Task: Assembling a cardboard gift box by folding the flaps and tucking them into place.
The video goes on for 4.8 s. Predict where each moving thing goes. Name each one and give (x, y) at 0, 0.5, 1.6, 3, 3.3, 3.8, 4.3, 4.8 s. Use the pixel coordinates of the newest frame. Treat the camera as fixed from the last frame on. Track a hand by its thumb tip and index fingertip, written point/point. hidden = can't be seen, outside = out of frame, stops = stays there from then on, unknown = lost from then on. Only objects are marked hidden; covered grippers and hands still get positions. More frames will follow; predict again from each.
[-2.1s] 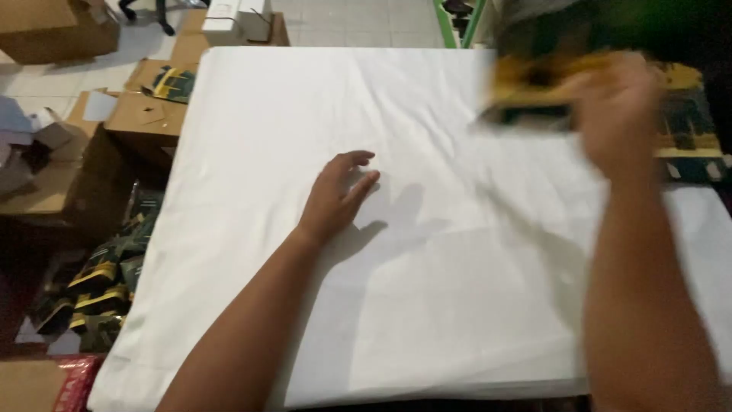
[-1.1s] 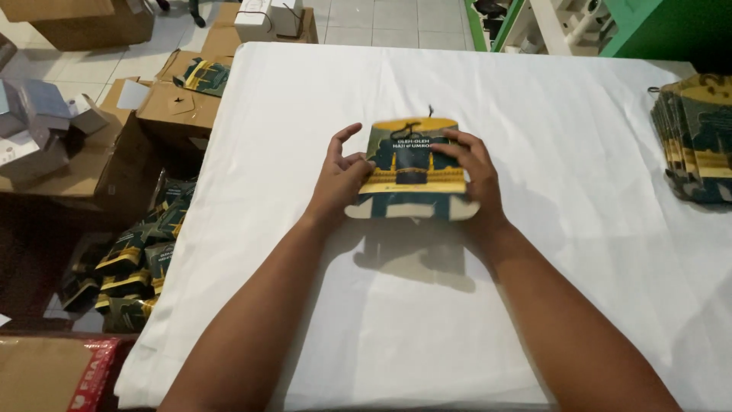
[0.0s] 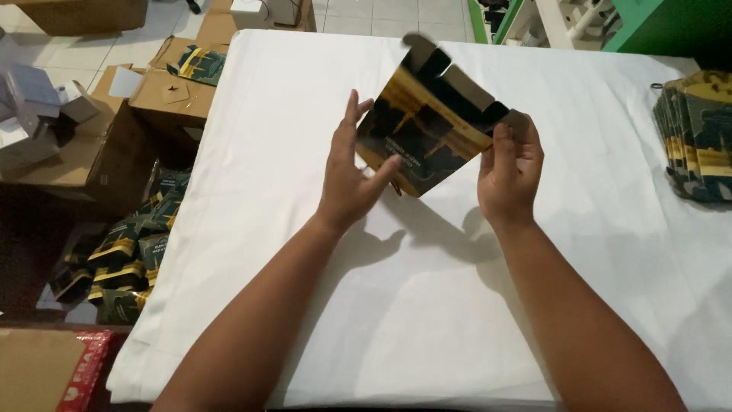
green and gold cardboard gift box with cord handle: (429, 120) (421, 136) (405, 136) (413, 149) (413, 152) (409, 149) (421, 145) (423, 139)
left hand: (400, 157)/(351, 94) (389, 152)/(386, 138) (417, 182)/(384, 128) (384, 149)/(389, 133) (382, 151)/(389, 142) (374, 139)/(387, 130) (421, 197)/(431, 138) (418, 178)/(405, 135)
right hand: (500, 126)/(494, 123) (438, 151)/(439, 139) (423, 175)/(460, 123) (442, 153)/(437, 133) (442, 157)/(442, 136) (441, 155)/(438, 134) (418, 186)/(451, 145) (420, 173)/(428, 146)

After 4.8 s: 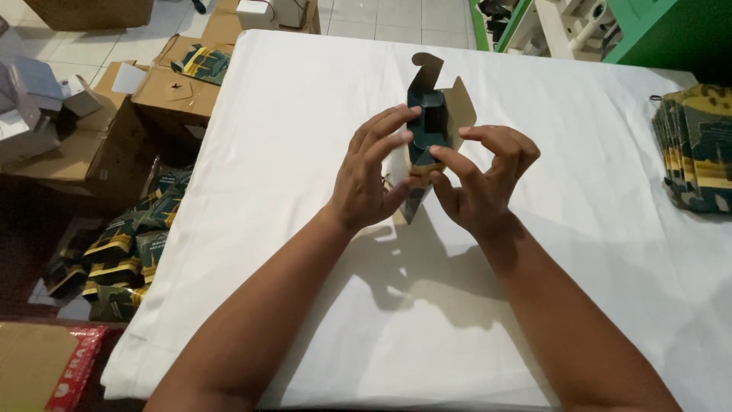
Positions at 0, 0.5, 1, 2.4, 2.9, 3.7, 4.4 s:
green and gold cardboard gift box with cord handle: (430, 140) (432, 141) (428, 141) (431, 137) (435, 140) (443, 138) (449, 144)
left hand: (424, 178)/(412, 135) (428, 183)/(429, 154) (383, 137)/(383, 99) (427, 187)/(426, 162) (434, 189)/(426, 169) (425, 164)/(424, 142) (427, 170)/(426, 148)
right hand: (426, 174)/(434, 147) (421, 185)/(441, 152) (460, 165)/(475, 133) (430, 171)/(426, 158) (436, 178)/(441, 164) (444, 155)/(452, 157) (453, 160)/(458, 167)

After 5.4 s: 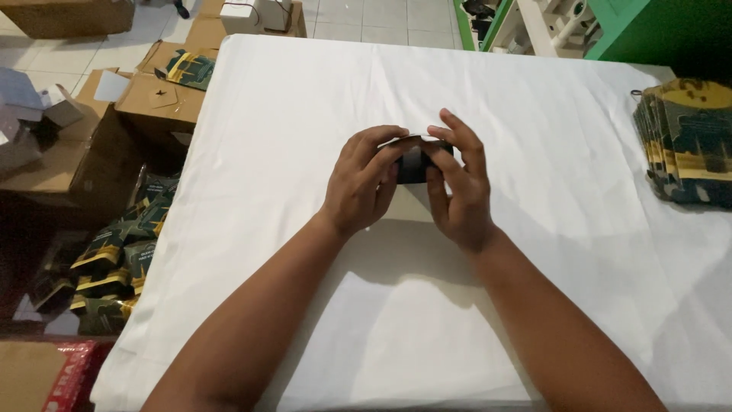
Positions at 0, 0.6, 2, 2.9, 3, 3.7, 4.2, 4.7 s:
green and gold cardboard gift box with cord handle: (419, 159) (410, 154) (410, 147) (410, 138) (414, 136) (417, 142) (412, 156) (414, 164)
left hand: (396, 163)/(414, 142) (422, 181)/(407, 152) (405, 165)/(398, 161) (410, 158)/(400, 121) (399, 155)/(389, 122) (409, 174)/(390, 132) (424, 209)/(418, 159) (418, 222)/(429, 180)
right hand: (433, 165)/(423, 146) (423, 164)/(435, 154) (414, 172)/(414, 158) (436, 160)/(436, 138) (450, 157)/(452, 129) (430, 172)/(444, 140) (426, 191)/(445, 117) (458, 153)/(456, 137)

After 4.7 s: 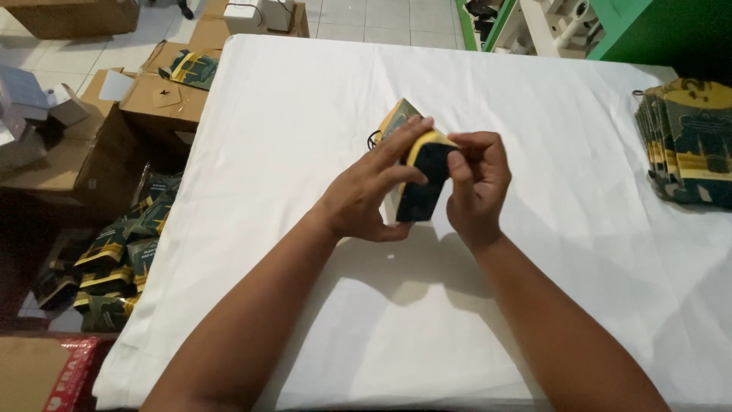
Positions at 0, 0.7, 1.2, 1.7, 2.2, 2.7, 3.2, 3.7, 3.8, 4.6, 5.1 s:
green and gold cardboard gift box with cord handle: (415, 164) (412, 152) (419, 148) (421, 149) (414, 137) (417, 148) (412, 145) (407, 134) (405, 106) (398, 146) (402, 154)
left hand: (419, 221)/(429, 179) (419, 200)/(407, 168) (420, 202)/(411, 167) (423, 204)/(419, 169) (422, 182)/(403, 146) (404, 165)/(397, 121) (395, 160)/(390, 141) (391, 153)/(381, 117) (381, 143)/(369, 101) (417, 196)/(373, 104) (411, 193)/(388, 124)
right hand: (459, 153)/(457, 137) (430, 163)/(450, 149) (458, 149)/(455, 148) (452, 147)/(469, 129) (393, 178)/(452, 122) (427, 166)/(467, 122) (431, 161)/(448, 136) (432, 156)/(452, 122) (425, 167)/(449, 139) (421, 183)/(415, 145) (424, 161)/(414, 147)

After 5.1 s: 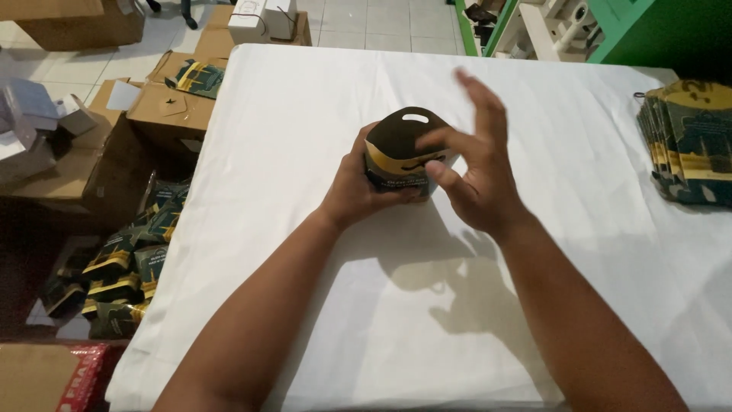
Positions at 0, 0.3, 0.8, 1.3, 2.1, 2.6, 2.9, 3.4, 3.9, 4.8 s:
green and gold cardboard gift box with cord handle: (406, 156) (404, 156) (405, 155) (409, 158) (414, 162) (414, 163) (413, 164) (413, 166) (416, 147) (418, 164)
left hand: (415, 194)/(392, 127) (418, 198)/(393, 127) (416, 198)/(394, 126) (412, 193)/(392, 126) (424, 188)/(409, 158) (402, 166)/(401, 150) (405, 166)/(393, 149) (402, 164)/(385, 146) (410, 181)/(402, 119) (410, 168)/(409, 143)
right hand: (428, 162)/(419, 148) (432, 160)/(430, 168) (417, 160)/(412, 176) (454, 64)/(451, 85) (434, 168)/(436, 147) (440, 167)/(442, 146) (442, 165)/(428, 148) (444, 163)/(452, 139) (415, 190)/(455, 133) (436, 171)/(474, 117)

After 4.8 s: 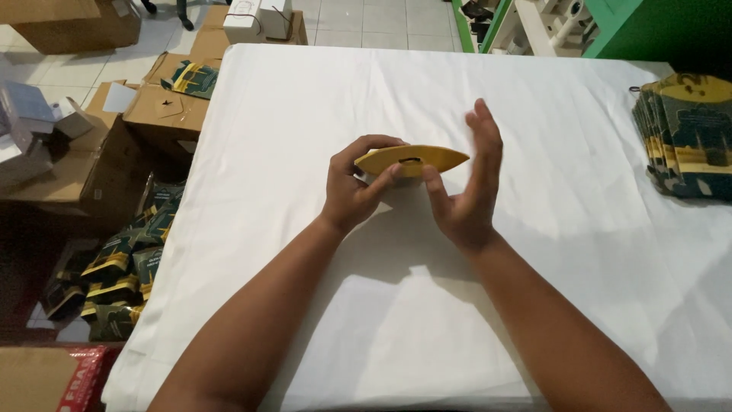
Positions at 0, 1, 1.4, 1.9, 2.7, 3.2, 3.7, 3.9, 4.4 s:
green and gold cardboard gift box with cord handle: (412, 162) (417, 167) (419, 166) (408, 168) (408, 166) (415, 156) (413, 167) (409, 165) (425, 140)
left hand: (404, 166)/(403, 142) (404, 155)/(399, 156) (417, 186)/(401, 156) (413, 186)/(399, 153) (412, 185)/(393, 161) (400, 175)/(399, 152) (393, 159)/(366, 111) (389, 161)/(363, 108) (434, 195)/(406, 127)
right hand: (429, 169)/(467, 115) (431, 156)/(427, 153) (435, 153)/(430, 145) (416, 163)/(420, 165) (417, 162)/(419, 161) (434, 136)/(444, 93) (446, 156)/(458, 121) (428, 166)/(420, 152) (440, 173)/(448, 127)

